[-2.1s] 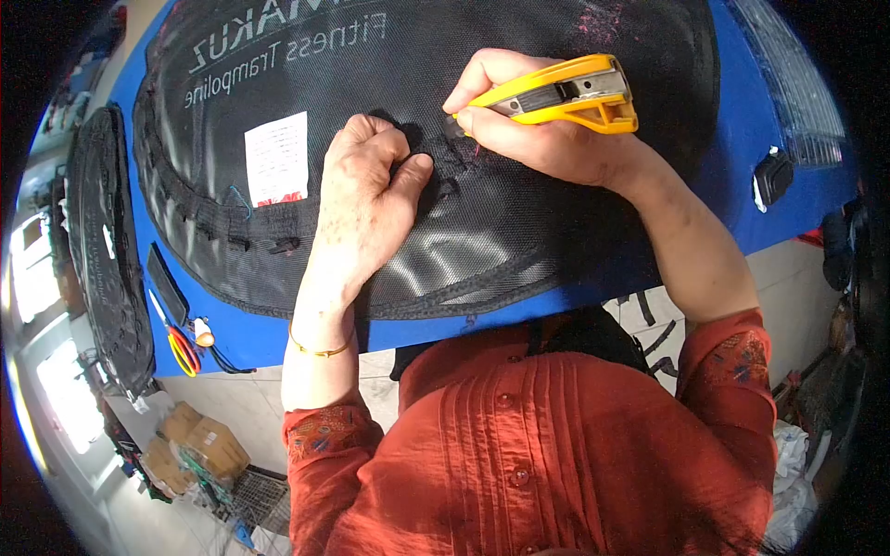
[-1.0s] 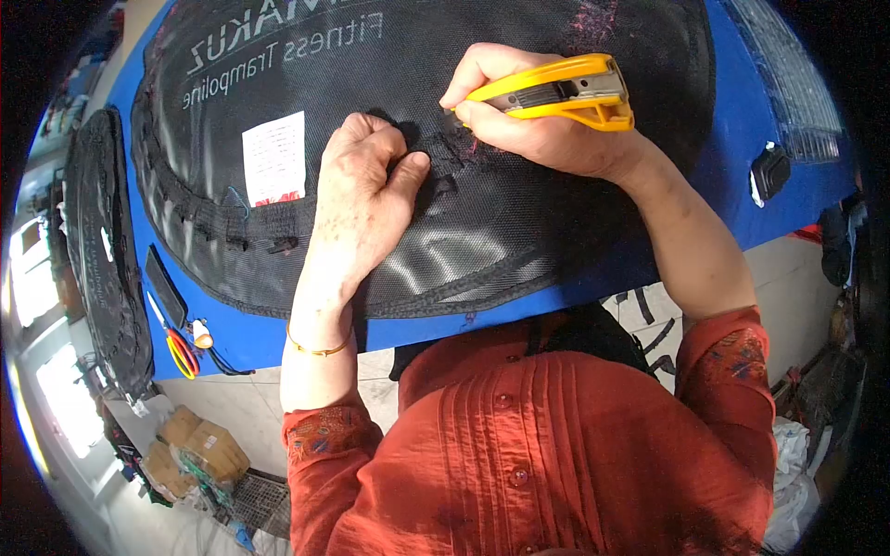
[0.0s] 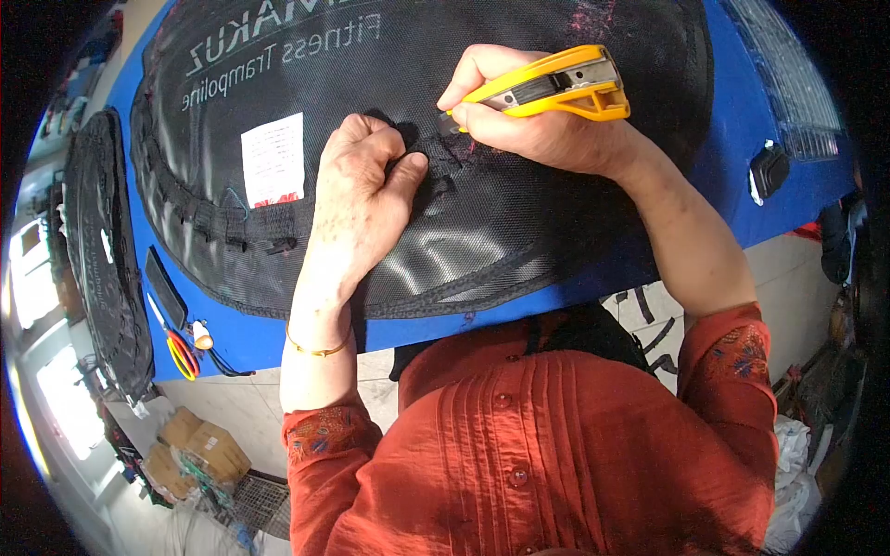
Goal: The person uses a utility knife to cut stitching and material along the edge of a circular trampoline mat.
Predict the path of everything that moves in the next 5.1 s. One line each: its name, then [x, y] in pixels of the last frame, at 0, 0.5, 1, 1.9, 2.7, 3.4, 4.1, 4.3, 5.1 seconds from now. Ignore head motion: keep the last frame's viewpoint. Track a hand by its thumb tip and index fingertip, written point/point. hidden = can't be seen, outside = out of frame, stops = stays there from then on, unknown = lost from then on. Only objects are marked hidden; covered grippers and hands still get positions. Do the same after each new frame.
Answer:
yellow utility knife: [548, 88] [552, 80] [555, 73] [554, 100] [554, 105] [554, 88] [551, 96] [550, 94] [551, 77]
right hand: [463, 112]/[453, 101] [471, 117]/[474, 112] [477, 119]/[475, 116] [466, 139]/[465, 130] [464, 136]/[462, 127] [472, 143]/[472, 137] [465, 140]/[460, 133] [465, 138]/[462, 129] [462, 113]/[457, 105]

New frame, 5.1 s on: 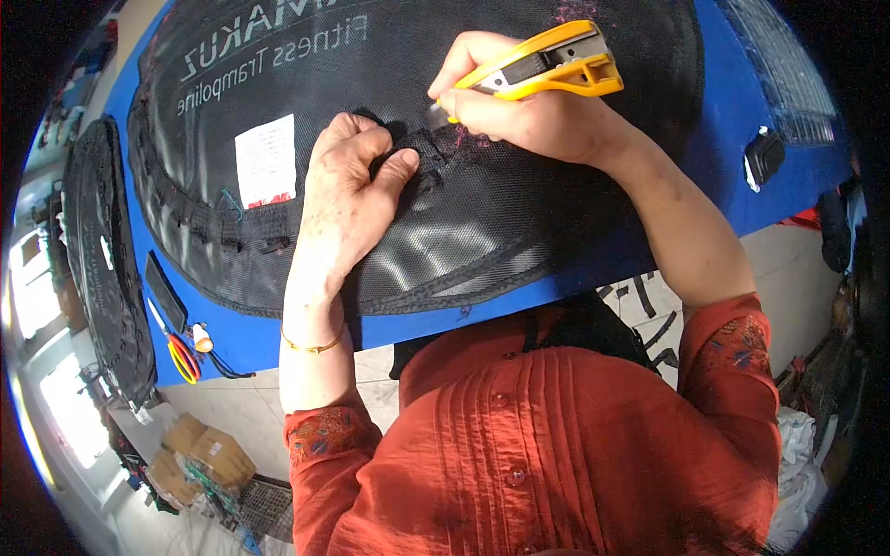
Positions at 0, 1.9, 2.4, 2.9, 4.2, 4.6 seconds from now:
yellow utility knife: [538, 67] [523, 87] [537, 78] [534, 77] [535, 32] [524, 28]
right hand: [451, 106]/[445, 99] [443, 111]/[444, 99] [448, 103]/[443, 97] [451, 112]/[443, 101] [465, 37]/[473, 35] [465, 35]/[470, 29]

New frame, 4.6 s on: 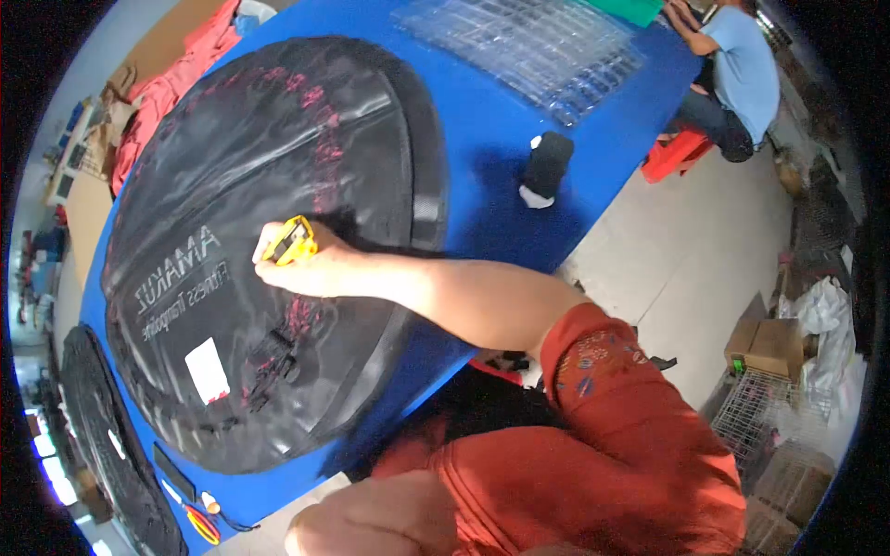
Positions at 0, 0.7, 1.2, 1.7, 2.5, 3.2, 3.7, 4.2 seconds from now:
left hand: outside outside outside outside outside outside [258, 343]/[234, 339] [279, 345]/[269, 352]

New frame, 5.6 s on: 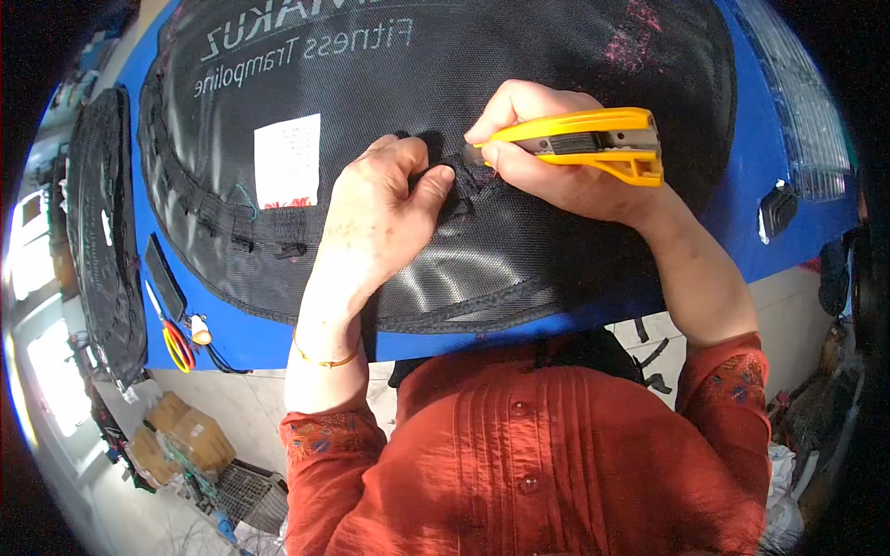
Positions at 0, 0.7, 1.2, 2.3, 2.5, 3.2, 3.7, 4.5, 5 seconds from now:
yellow utility knife: [578, 143] [579, 144] [572, 141] [594, 129] [593, 138] [584, 144] [588, 143] [584, 143] [576, 145]
right hand: [493, 151]/[494, 135] [491, 151]/[496, 140] [488, 141]/[494, 128] [504, 164]/[504, 156] [499, 157]/[504, 145] [495, 162]/[495, 150] [498, 163]/[497, 151] [491, 153]/[505, 141] [490, 144]/[492, 128]

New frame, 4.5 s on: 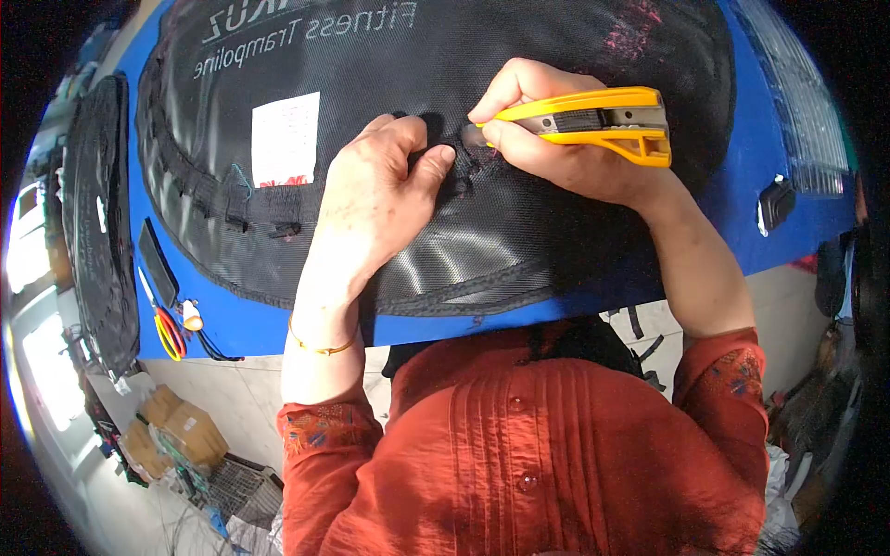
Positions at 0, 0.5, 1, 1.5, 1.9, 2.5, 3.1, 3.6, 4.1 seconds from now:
right hand: [492, 131]/[507, 119] [492, 122]/[495, 106] [486, 126]/[491, 110] [496, 132]/[503, 117] [498, 136]/[508, 121] [496, 135]/[492, 127] stops

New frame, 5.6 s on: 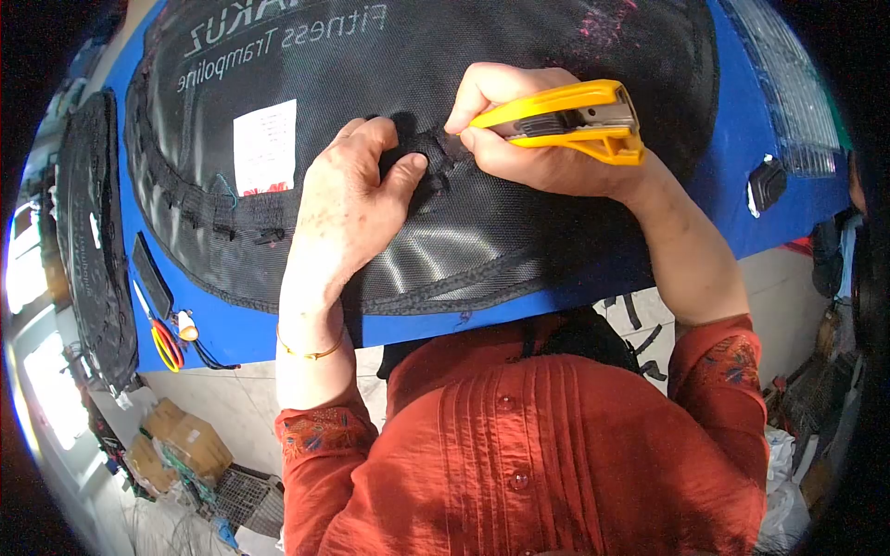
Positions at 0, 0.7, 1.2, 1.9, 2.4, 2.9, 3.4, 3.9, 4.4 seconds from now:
yellow utility knife: [562, 120] [561, 112] [561, 108] [565, 99] [563, 113] stops

